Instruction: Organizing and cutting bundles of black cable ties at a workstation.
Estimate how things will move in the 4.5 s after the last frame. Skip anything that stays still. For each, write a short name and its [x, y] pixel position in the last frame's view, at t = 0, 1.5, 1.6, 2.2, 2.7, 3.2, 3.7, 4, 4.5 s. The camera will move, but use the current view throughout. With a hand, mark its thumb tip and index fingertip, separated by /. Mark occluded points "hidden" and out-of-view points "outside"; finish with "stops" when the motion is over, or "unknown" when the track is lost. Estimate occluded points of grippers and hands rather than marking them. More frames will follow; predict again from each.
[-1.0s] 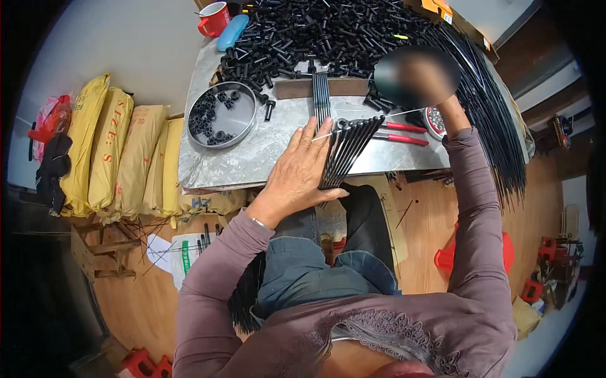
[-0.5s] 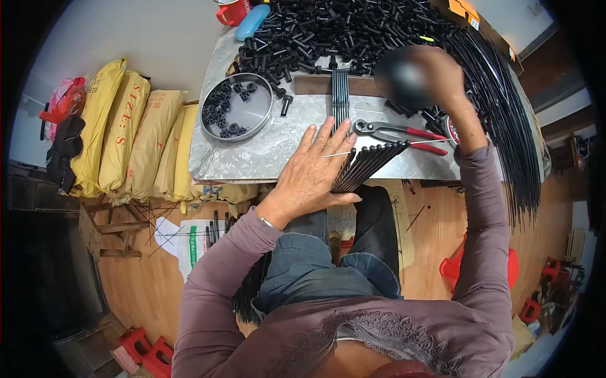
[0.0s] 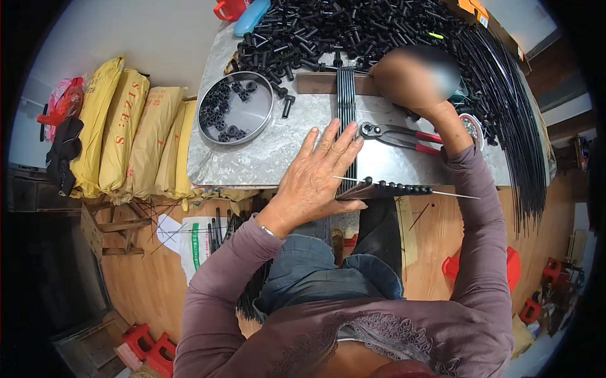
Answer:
thin silver wire: [362, 72] [356, 72] [356, 71] [355, 72] [349, 68] hidden hidden hidden hidden
thin silver wire: hidden hidden hidden hidden hidden hidden [427, 71] [354, 73] [342, 73]
right hand: [383, 75]/[378, 71] [373, 68]/[366, 66] [372, 68]/[364, 66] [368, 68]/[362, 66] [363, 65]/[359, 59] [394, 59]/[393, 54] [439, 66]/[440, 63] [375, 69]/[372, 65] [370, 69]/[364, 64]

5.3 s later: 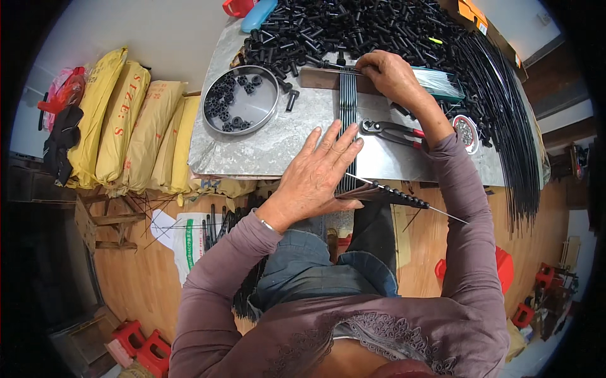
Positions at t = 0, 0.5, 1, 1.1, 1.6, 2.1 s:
right hand: [366, 68]/[361, 64] [363, 66]/[358, 63] [356, 65]/[352, 61] [355, 64]/[351, 59] [377, 70]/[373, 66] [363, 64]/[360, 62]

